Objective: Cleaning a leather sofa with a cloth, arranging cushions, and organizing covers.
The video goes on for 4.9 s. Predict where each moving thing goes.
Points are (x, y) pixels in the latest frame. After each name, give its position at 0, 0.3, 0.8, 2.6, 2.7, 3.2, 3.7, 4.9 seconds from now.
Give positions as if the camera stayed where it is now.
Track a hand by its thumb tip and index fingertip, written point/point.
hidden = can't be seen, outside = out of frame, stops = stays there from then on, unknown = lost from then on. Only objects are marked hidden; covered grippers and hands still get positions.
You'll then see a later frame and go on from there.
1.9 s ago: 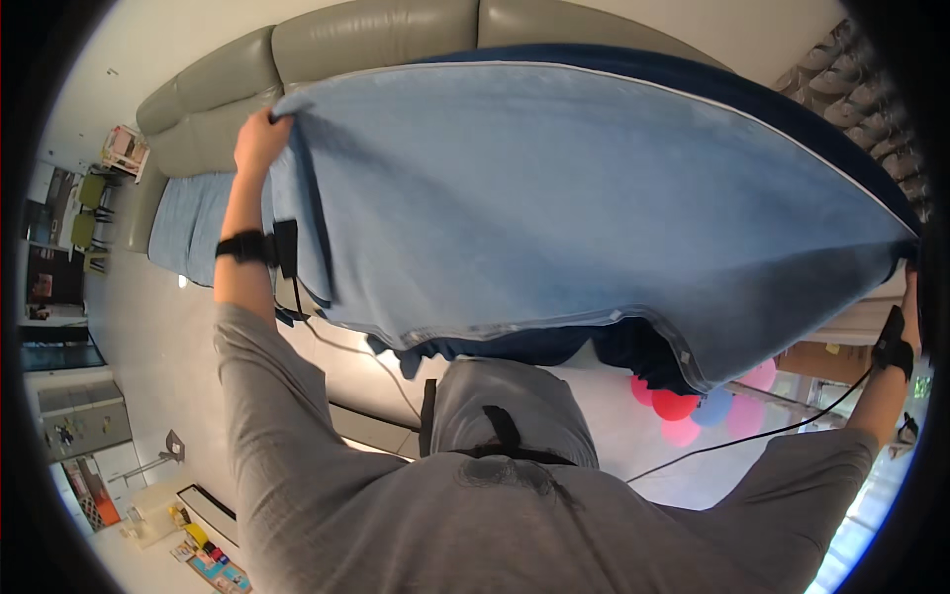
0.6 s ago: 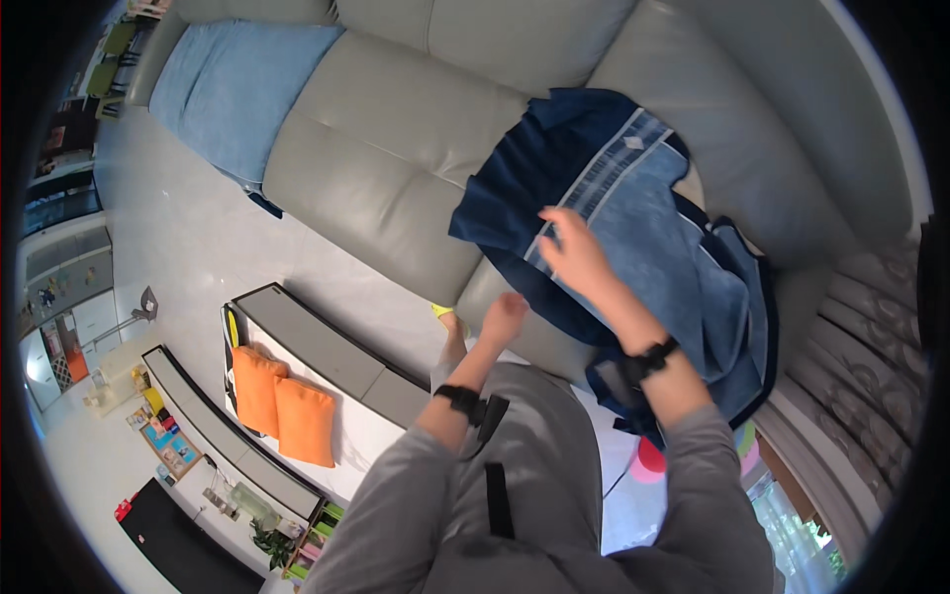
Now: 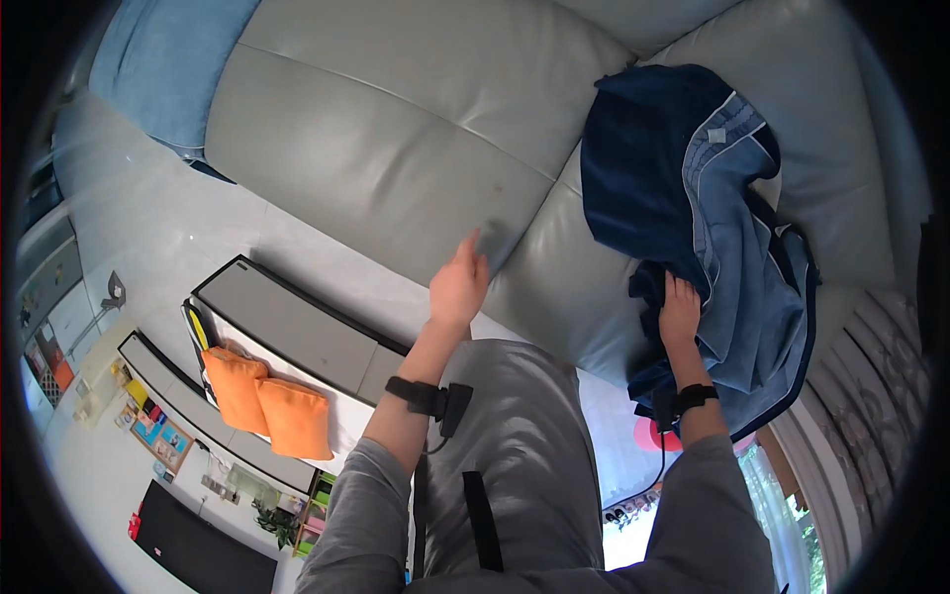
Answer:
orange cushion: (236, 389) (236, 389) (236, 389) (236, 389) (236, 389) (266, 422) (270, 415) (270, 415)
orange cushion: (297, 419) (297, 419) (297, 419) (297, 419) (297, 419) (328, 438) (336, 442) (319, 436)
off-white cleaning cloth: hidden hidden hidden hidden (241, 369) (241, 369) (241, 369) (458, 310)
left hand: (483, 261)/(473, 231) (497, 235)/(490, 190) (502, 237)/(492, 192) (264, 392)/(271, 392) (259, 390)/(260, 393) (313, 428)/(314, 434) (317, 421)/(316, 420) (457, 287)/(441, 278)
right hand: (666, 293)/(668, 268) (664, 293)/(666, 268) (665, 293)/(669, 267) (287, 344)/(288, 330) (263, 359)/(253, 336) (286, 417)/(277, 401) (258, 341)/(256, 330) (501, 286)/(497, 265)

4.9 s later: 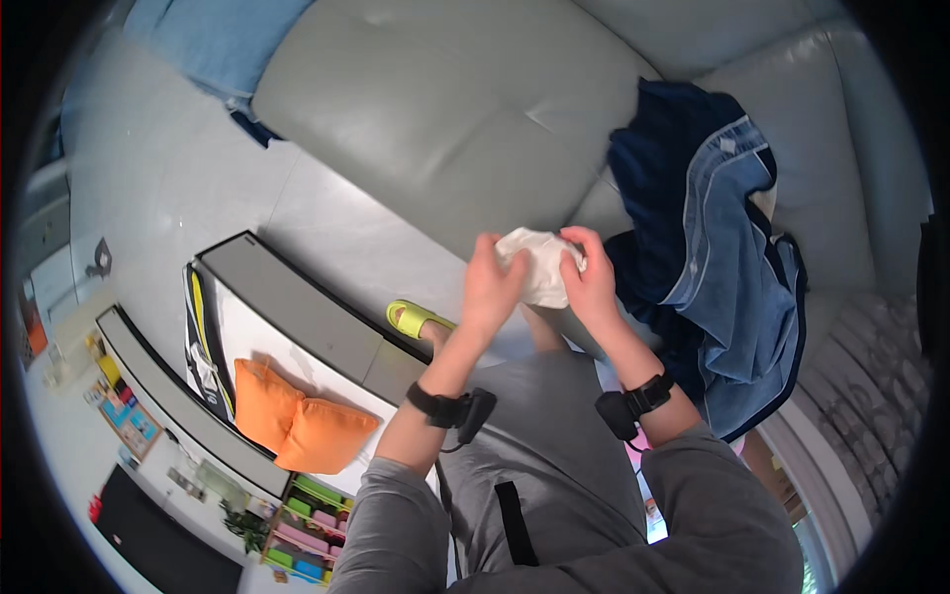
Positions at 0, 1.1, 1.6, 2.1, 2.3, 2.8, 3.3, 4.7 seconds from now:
off-white cleaning cloth: (537, 264) (553, 186) (558, 180) (565, 201) (557, 177) (559, 193) (563, 203) (553, 185)
right hand: (567, 254)/(567, 234) (557, 199)/(552, 178) (563, 193)/(557, 177) (567, 210)/(560, 194) (561, 184)/(554, 166) (563, 198)/(555, 184) (567, 209)/(558, 196) (561, 191)/(553, 178)

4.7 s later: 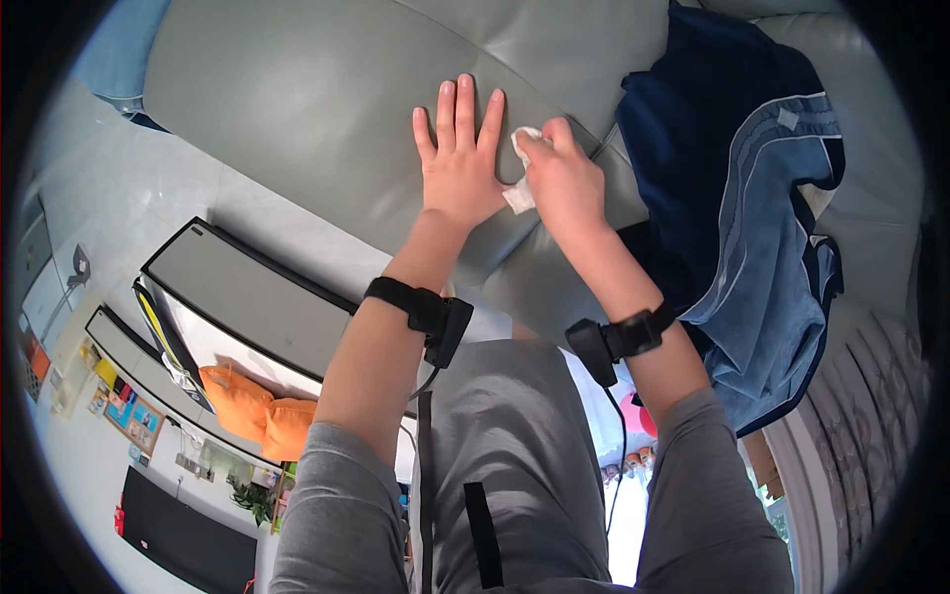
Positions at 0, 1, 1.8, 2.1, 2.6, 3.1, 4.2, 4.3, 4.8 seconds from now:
off-white cleaning cloth: (522, 166) (599, 227) (543, 176) (349, 190) (361, 167) (304, 408) (188, 502) (198, 491) hidden
left hand: (529, 180)/(499, 97) (533, 195)/(498, 99) (511, 205)/(456, 137) (474, 252)/(430, 206) (460, 269)/(430, 222) (371, 350)/(356, 337) (267, 417)/(269, 408) (271, 411)/(273, 404) (159, 370)/(171, 367)
right hand: (537, 167)/(527, 148) (596, 196)/(583, 165) (558, 139)/(541, 105) (442, 152)/(427, 136) (451, 123)/(425, 106) (394, 351)/(385, 343) (377, 208)/(382, 187) (397, 162)/(410, 145) (205, 45)/(224, 44)

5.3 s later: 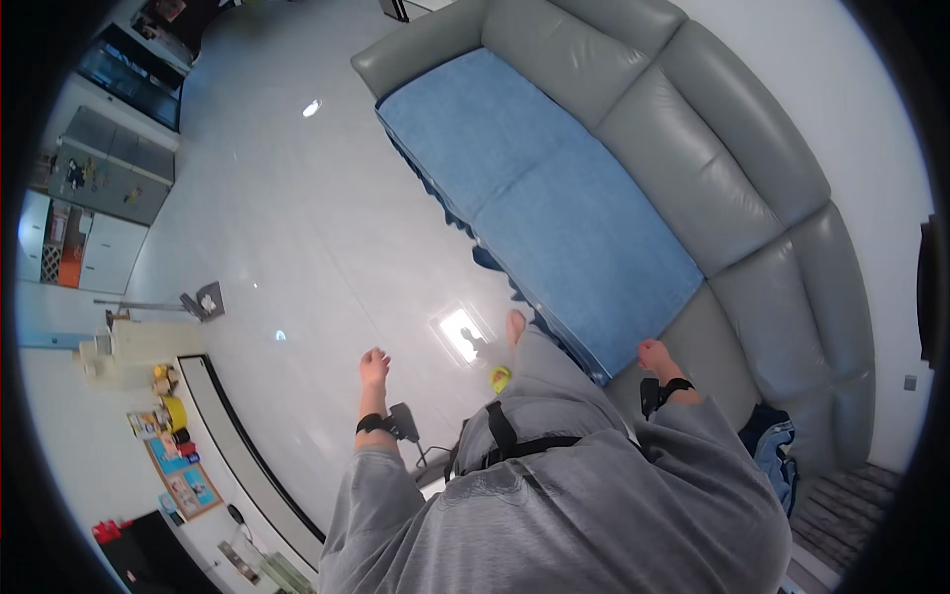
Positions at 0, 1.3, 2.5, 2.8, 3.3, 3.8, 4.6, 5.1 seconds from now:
large blue sofa cover with beige backing: (534, 208) (525, 197) (556, 218) (567, 238) (574, 254) (569, 258) (566, 295) (553, 323)
left hand: (375, 347)/(378, 349) (411, 110)/(403, 106) (438, 169)/(439, 181) (416, 214)/(411, 222) (372, 274)/(368, 277) (388, 324)/(384, 323) (334, 372)/(340, 363) (319, 392)/(327, 381)
right hand: (642, 346)/(637, 348) (463, 145)/(474, 146) (454, 129)/(476, 143) (472, 198)/(485, 207) (444, 259)/(458, 260) (465, 300)/(478, 301) (430, 351)/(447, 352) (388, 395)/(404, 398)

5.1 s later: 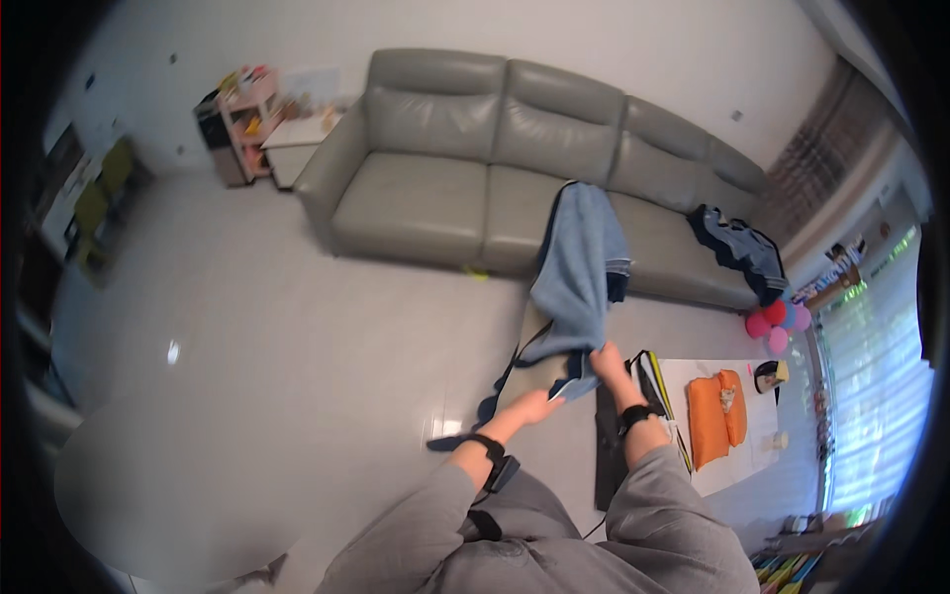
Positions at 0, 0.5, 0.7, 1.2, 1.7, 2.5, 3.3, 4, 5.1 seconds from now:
large blue sofa cover with beige backing: (576, 282) (573, 273) (574, 278) (584, 290) (569, 227) (503, 155) (501, 155) (494, 222) (550, 151)
left hand: (563, 399)/(544, 405) (535, 388)/(522, 394) (507, 378)/(506, 395) (528, 317)/(532, 327) (487, 219)/(495, 218) (421, 133)/(429, 135) (407, 94)/(414, 91) (407, 162)/(399, 172) (522, 184)/(528, 160)
right hand: (592, 353)/(598, 347) (578, 340)/(584, 335) (565, 346)/(572, 342) (522, 373)/(532, 364) (567, 250)/(572, 255) (557, 200)/(556, 204) (587, 198)/(586, 204) (553, 255)/(558, 266) (682, 111)/(669, 110)

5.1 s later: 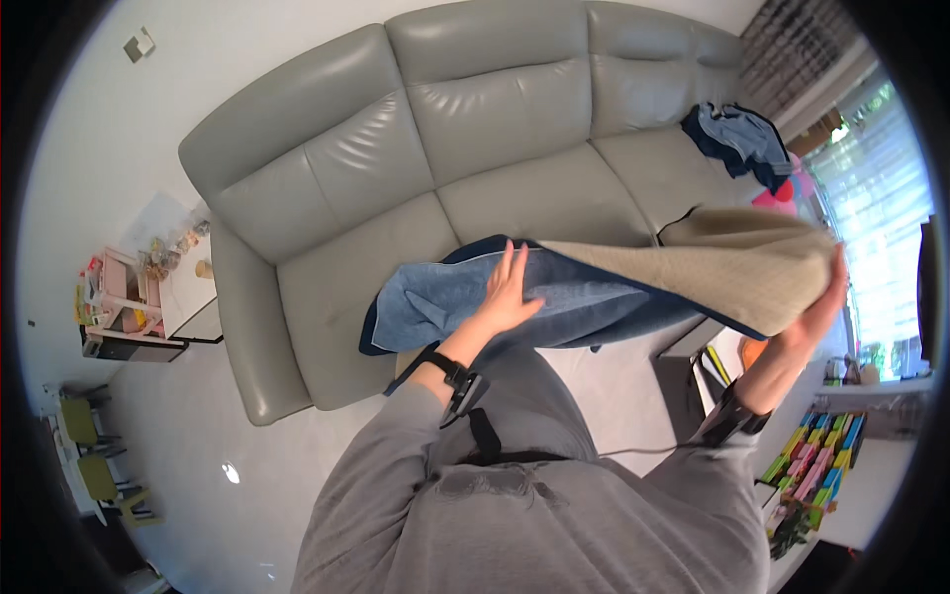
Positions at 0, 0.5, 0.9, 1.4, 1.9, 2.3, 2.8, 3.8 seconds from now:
large blue sofa cover with beige backing: (594, 294) (709, 322) (705, 288) (682, 249) (635, 329) (513, 195) (472, 229) (451, 277)
left hand: (538, 303)/(522, 248) (553, 303)/(544, 254) (530, 308)/(529, 290) (319, 346)/(318, 314) (173, 498)/(135, 458) (237, 221)/(221, 216) (361, 205)/(344, 205) (430, 395)/(418, 401)

